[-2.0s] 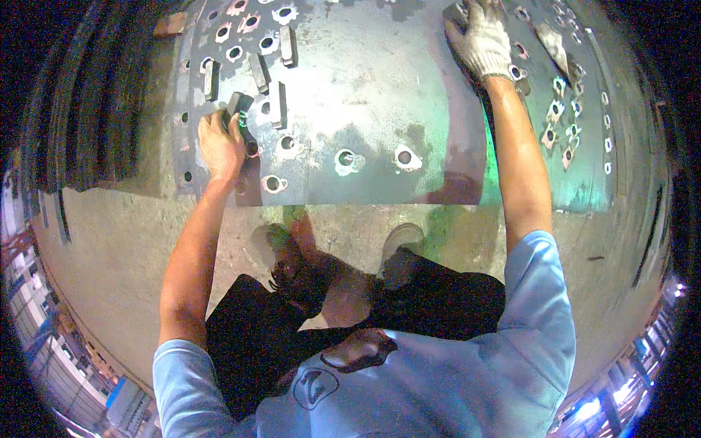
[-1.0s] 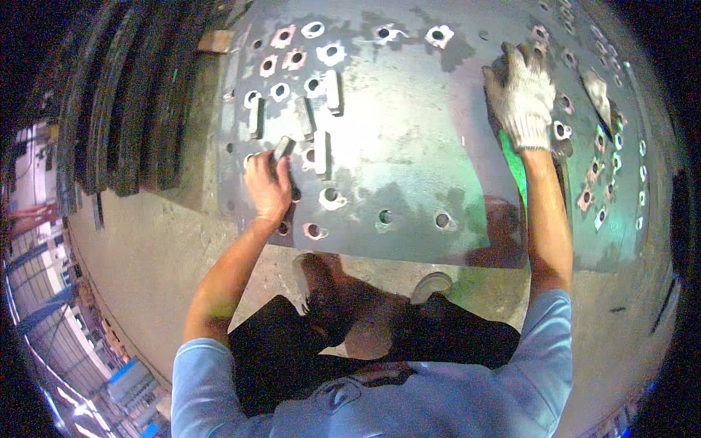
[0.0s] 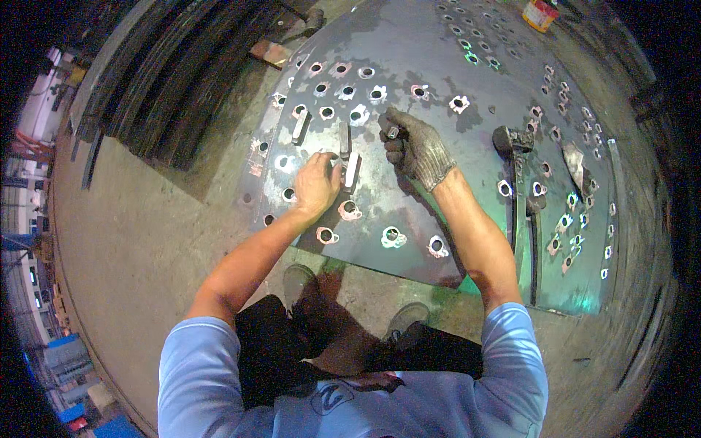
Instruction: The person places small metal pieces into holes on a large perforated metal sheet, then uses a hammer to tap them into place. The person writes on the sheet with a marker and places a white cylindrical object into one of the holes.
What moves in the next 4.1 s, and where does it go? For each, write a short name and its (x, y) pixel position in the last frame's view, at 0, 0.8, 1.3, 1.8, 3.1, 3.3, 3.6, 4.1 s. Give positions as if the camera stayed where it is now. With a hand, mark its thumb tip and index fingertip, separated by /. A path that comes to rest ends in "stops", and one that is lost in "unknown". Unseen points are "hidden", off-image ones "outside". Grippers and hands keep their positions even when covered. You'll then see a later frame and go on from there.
steel stamping punch: (392, 131) (480, 163) (463, 211) (482, 188) stops
left hand: (342, 164)/(334, 155) (449, 171)/(456, 182) (439, 224)/(441, 209) (303, 184)/(305, 156) stops
right hand: (395, 112)/(394, 125) (466, 173)/(464, 158) (453, 220)/(454, 211) (473, 196)/(472, 186) stops

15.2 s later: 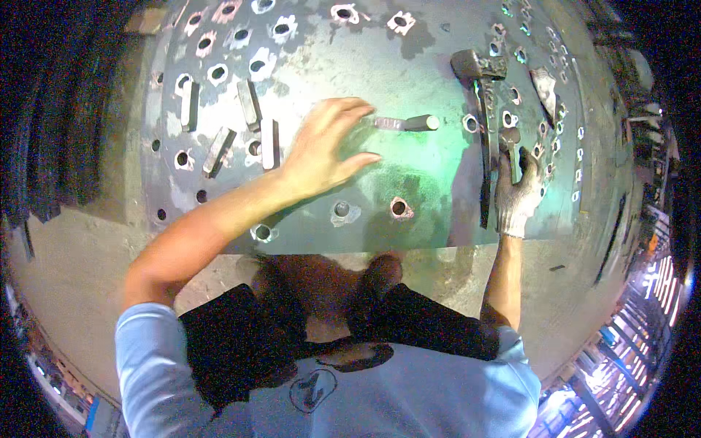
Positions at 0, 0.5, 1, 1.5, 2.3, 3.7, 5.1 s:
steel stamping punch: (419, 124) (418, 124) (417, 123) (417, 123) (418, 123) (381, 75) (367, 68)
small hammer: (513, 155) (509, 157) (508, 156) (508, 155) (484, 100) (506, 127) (483, 109)
left hand: (373, 160)/(370, 108) (412, 143)/(414, 110) (409, 137)/(412, 114) (407, 135)/(408, 116) (410, 134)/(411, 116) (381, 91)/(369, 77) (351, 88)/(343, 71)
right hand: (506, 157)/(524, 150) (503, 169)/(516, 166) (503, 169)/(516, 166) (502, 169)/(516, 167) (474, 104)/(489, 103) (492, 146)/(504, 142) (467, 124)/(489, 110)

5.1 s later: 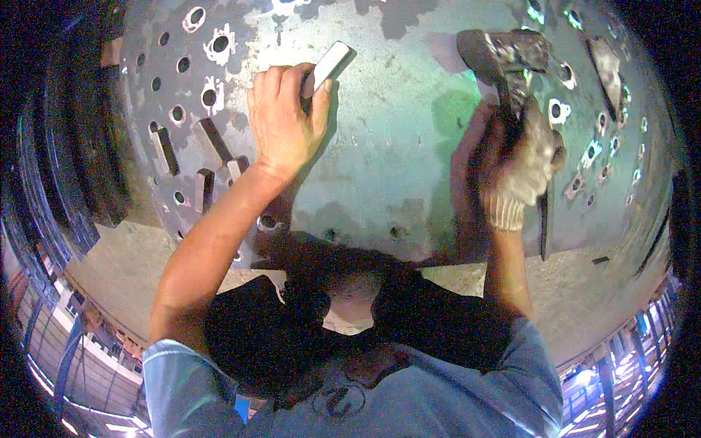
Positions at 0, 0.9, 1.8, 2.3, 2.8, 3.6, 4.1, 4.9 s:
steel stamping punch: (328, 67) (183, 57) (189, 108) stops
small hammer: (519, 99) hidden (582, 138) stops
long-handled sledgehammer: (487, 66) (519, 167) (541, 103) stops
left hand: (326, 85)/(309, 67) (201, 47)/(193, 47) (219, 88)/(180, 86) (211, 91)/(174, 87) (209, 94)/(181, 87) (208, 90)/(182, 83) stops
right hand: (498, 116)/(530, 95) (452, 158)/(482, 127) (554, 143)/(589, 135) (550, 151)/(588, 147) (554, 154)/(589, 152) (550, 151)/(587, 147) stops

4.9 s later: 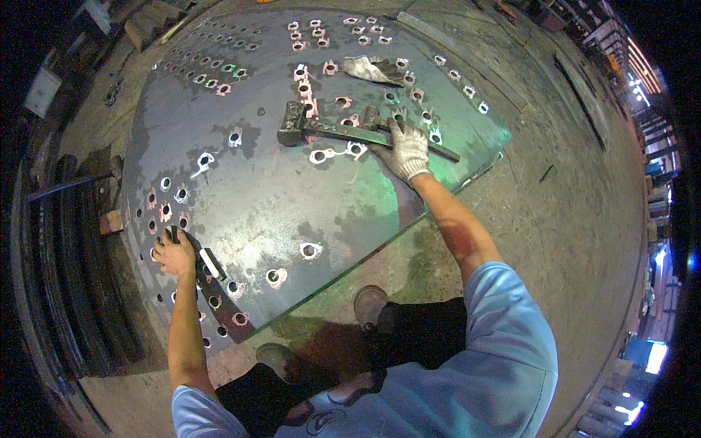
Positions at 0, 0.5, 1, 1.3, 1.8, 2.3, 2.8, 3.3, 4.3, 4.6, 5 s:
steel stamping punch: (173, 233) (173, 233) (173, 233) (173, 233) (173, 233) (173, 233) (173, 233) (176, 234) (166, 257) (176, 267) (175, 272)
steel stamping punch: (168, 257) (168, 257) (168, 257) (168, 257) (168, 257) (168, 257) (168, 257) (166, 258) (162, 261) (172, 275) hidden

